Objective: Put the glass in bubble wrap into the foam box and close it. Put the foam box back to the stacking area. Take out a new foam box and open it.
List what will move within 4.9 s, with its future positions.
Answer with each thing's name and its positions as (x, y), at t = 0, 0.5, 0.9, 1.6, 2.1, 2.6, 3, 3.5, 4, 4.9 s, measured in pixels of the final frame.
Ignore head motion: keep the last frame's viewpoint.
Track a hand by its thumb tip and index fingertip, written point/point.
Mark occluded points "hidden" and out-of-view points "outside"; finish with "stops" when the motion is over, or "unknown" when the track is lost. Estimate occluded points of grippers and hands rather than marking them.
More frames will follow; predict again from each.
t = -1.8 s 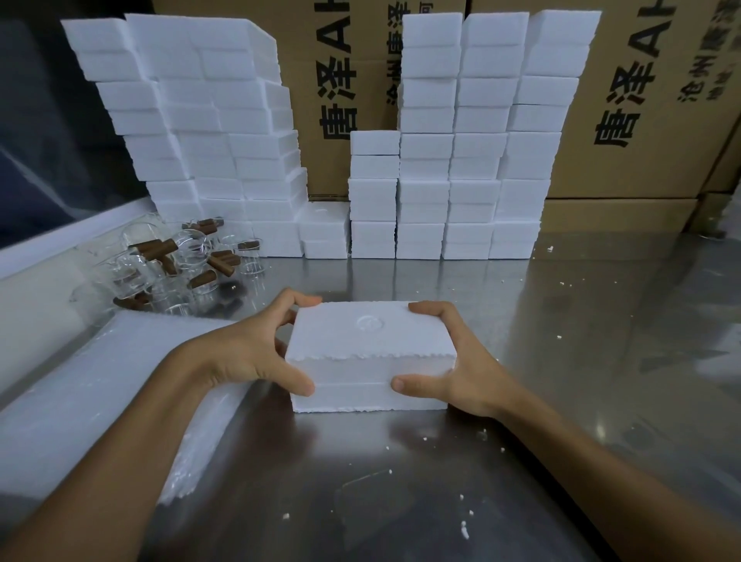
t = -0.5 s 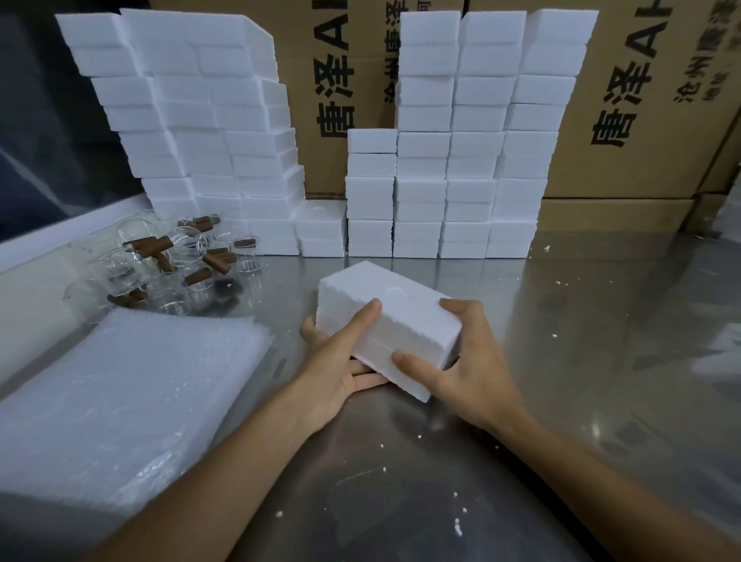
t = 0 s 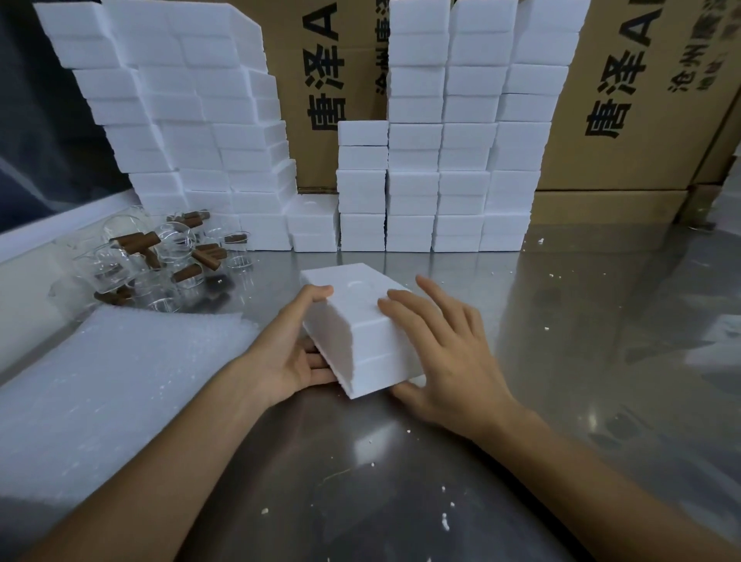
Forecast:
white foam box: (361, 328) (365, 328) (366, 325) (323, 84) (348, 99) (360, 95) stops
white foam box base: (314, 241) (314, 241) (314, 241) (314, 241) (314, 241) (314, 241) (314, 241) (307, 246) (324, 282) (378, 356)
white foam box lid: (313, 213) (313, 213) (313, 213) (313, 213) (313, 213) (313, 213) (313, 213) (314, 217) (333, 248) (371, 290)
left hand: (339, 295)/(340, 308) (338, 298)/(316, 299) (305, 302)/(297, 299) (323, 319)/(323, 322) (333, 325)/(332, 337) (334, 326)/(334, 336) (334, 330)/(335, 338) (326, 323)/(328, 333) (300, 311)/(287, 304) (316, 304)/(336, 315)
right hand: (388, 374)/(385, 298) (401, 361)/(401, 300) (402, 366)/(414, 293) (349, 137)/(340, 58) (370, 132)/(362, 56) (333, 162)/(347, 124) (303, 201)/(310, 235) (309, 209)/(299, 236) (364, 258)/(354, 284) (437, 289)/(409, 309)

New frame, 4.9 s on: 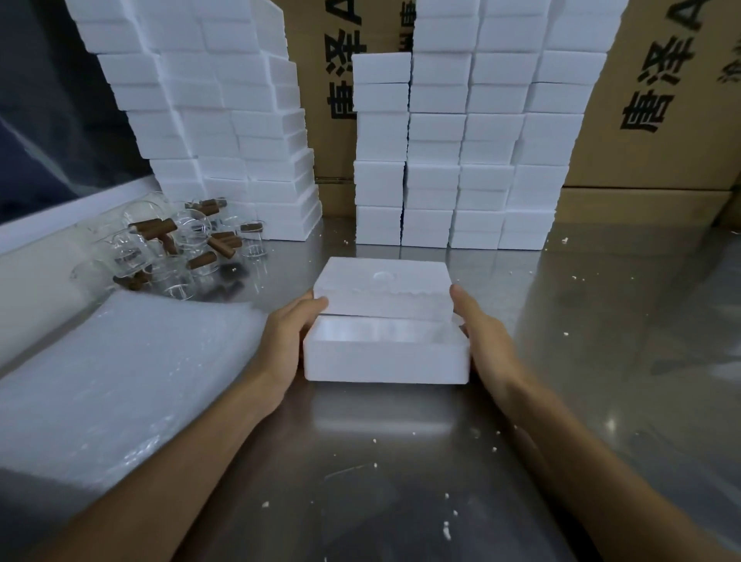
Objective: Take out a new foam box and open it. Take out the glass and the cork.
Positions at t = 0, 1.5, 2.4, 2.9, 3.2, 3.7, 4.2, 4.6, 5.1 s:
white foam box base: (387, 353) (371, 376) stops
white foam box lid: (383, 286) (370, 307) stops
glass cup with wooden handle: (132, 248) (132, 248) (132, 248) (208, 277) (212, 276) (264, 264) (354, 285) (361, 277) (385, 273)
left hand: (326, 298)/(346, 310) (318, 293)/(295, 325) (210, 284)/(181, 272) (223, 283)/(227, 291) (219, 286)/(227, 292) (261, 258)/(275, 262) (366, 270)/(363, 241) (375, 278)/(370, 248) (233, 289)/(194, 304)
right hand: (451, 289)/(421, 307) (429, 305)/(445, 334) (454, 303)/(460, 327) (451, 303)/(451, 322) (450, 304)/(447, 322) (430, 252)/(427, 265) (342, 319)/(343, 256) (346, 318)/(340, 231) (376, 315)/(378, 268)

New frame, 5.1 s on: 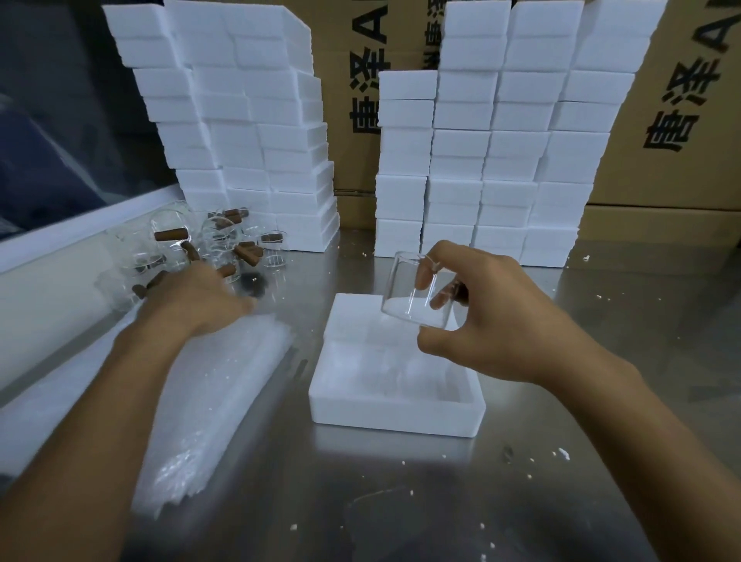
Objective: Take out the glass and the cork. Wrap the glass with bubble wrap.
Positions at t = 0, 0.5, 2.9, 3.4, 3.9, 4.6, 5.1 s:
glass cup with wooden handle: (418, 290) (419, 276) (428, 307) (400, 301) (372, 294) (401, 287) (386, 311)
bubble wrap bag: (185, 388) (185, 371) (436, 322) (428, 335) (415, 312) (438, 248) (406, 277)
left hand: (259, 301)/(220, 314) (229, 302)/(226, 305) (513, 418)/(545, 300) (373, 243)/(375, 261) (365, 274)/(372, 261) (390, 284)/(392, 278) (362, 252)/(385, 267)
right hand: (410, 333)/(413, 285) (412, 322)/(416, 266) (472, 459)/(442, 421) unknown

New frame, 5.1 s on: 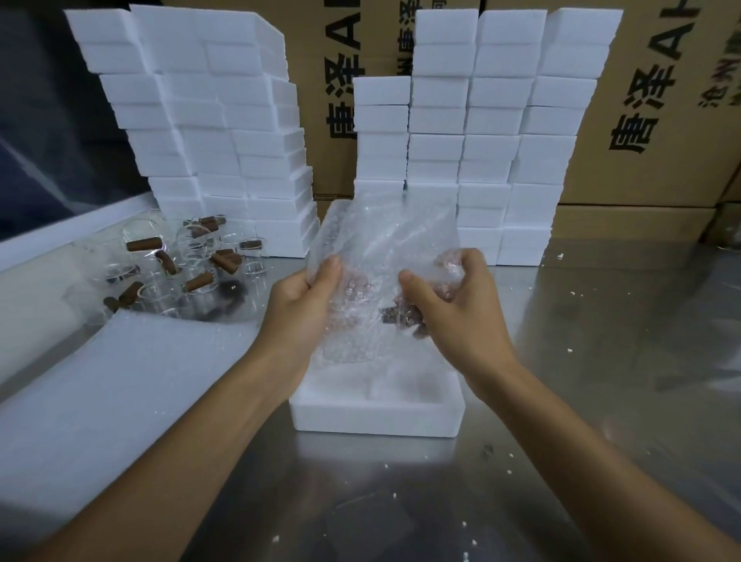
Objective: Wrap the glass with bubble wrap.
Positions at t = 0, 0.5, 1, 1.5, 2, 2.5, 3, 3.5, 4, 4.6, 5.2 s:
glass cup with wooden handle: (361, 315) (349, 317) (362, 331) (395, 313) (397, 315) (365, 306) (365, 315) (363, 322) (379, 304) (383, 342) (364, 289)
bubble wrap bag: (382, 280) (353, 292) (362, 302) (392, 299) (397, 311) (375, 294) (365, 308) (363, 319) (382, 304) (383, 338) (369, 287)
left hand: (338, 257)/(362, 271) (318, 241)/(349, 248) (321, 230)/(341, 233) (350, 269)/(358, 250) (429, 357)/(403, 352) (386, 320)/(354, 300) (403, 341)/(376, 286) (391, 275)/(392, 301) (350, 280)/(386, 250) (362, 362)/(390, 295) (349, 326)/(346, 281)
right hand: (404, 271)/(428, 262) (402, 273)/(413, 328) (402, 265)/(432, 314) (429, 253)/(444, 299) (418, 254)/(423, 298) (401, 266)/(399, 252) (341, 313)/(399, 353) (349, 354)/(361, 289) (393, 301)/(361, 296) (383, 379)/(355, 342) (407, 273)/(412, 266)

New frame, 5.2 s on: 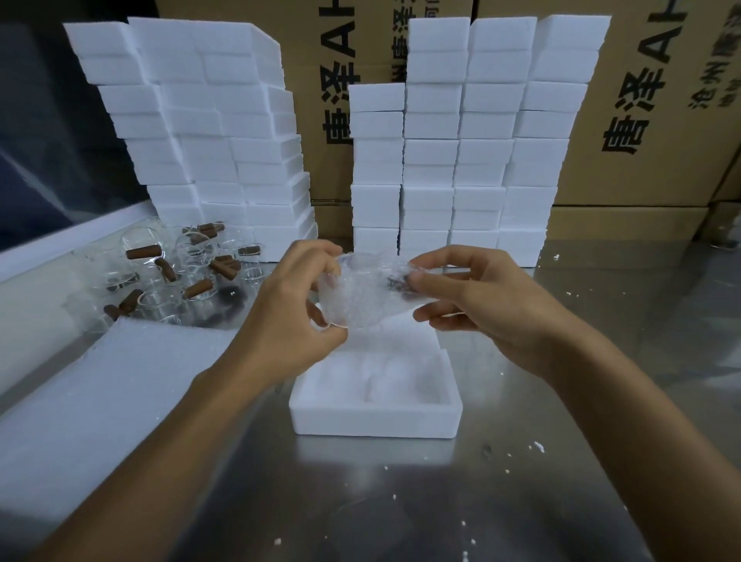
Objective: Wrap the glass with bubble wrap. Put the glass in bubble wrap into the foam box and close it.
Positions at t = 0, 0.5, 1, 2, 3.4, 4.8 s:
white foam box lid: (388, 331) (388, 331) (388, 331) (388, 331) (377, 346) (375, 351)
glass cup with wooden handle: (361, 293) (354, 337) (349, 354) (358, 353) hidden hidden
bubble wrap bag: (366, 292) (357, 335) (352, 352) (363, 352) hidden hidden
left hand: (348, 330)/(343, 286) (362, 359)/(352, 287) (355, 380)/(350, 319) (350, 315)/(331, 302) (335, 332)/(333, 328) (323, 406)/(345, 311)
right hand: (403, 277)/(408, 271) (379, 312)/(385, 310) (376, 350)/(383, 342) (398, 324)/(411, 312) (414, 305)/(423, 330) (414, 362)/(409, 307)

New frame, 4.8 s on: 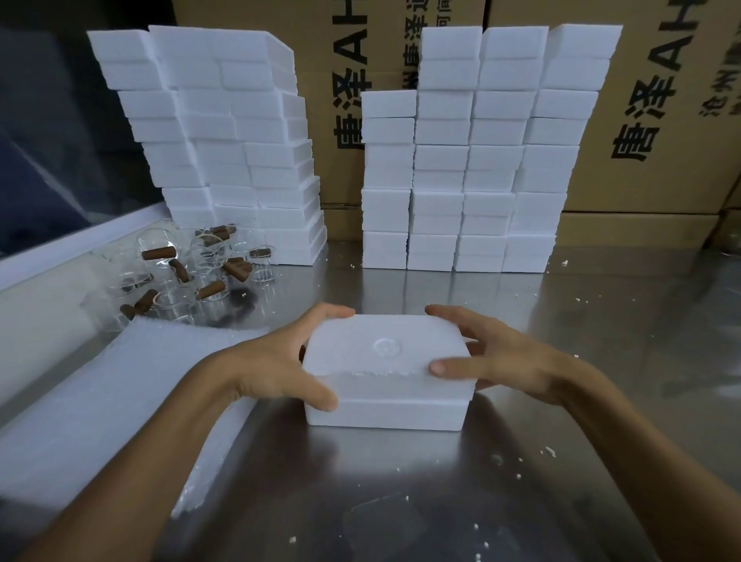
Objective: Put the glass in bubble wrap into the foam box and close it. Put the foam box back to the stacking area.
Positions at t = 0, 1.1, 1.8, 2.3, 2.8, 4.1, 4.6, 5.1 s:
white foam box base: (387, 413) (371, 352) (345, 172) hidden hidden (390, 74) stops
white foam box lid: (388, 353) (388, 307) (363, 150) hidden hidden (389, 44) stops
white foam box: (254, 61) (254, 61) (254, 61) (254, 61) (254, 61) hidden hidden (377, 252)
left hand: (337, 407)/(358, 314) (366, 296)/(334, 287) (341, 334)/(344, 339) unknown
right hand: (427, 365)/(421, 311) (403, 366)/(434, 303) (376, 241)/(394, 154) unknown

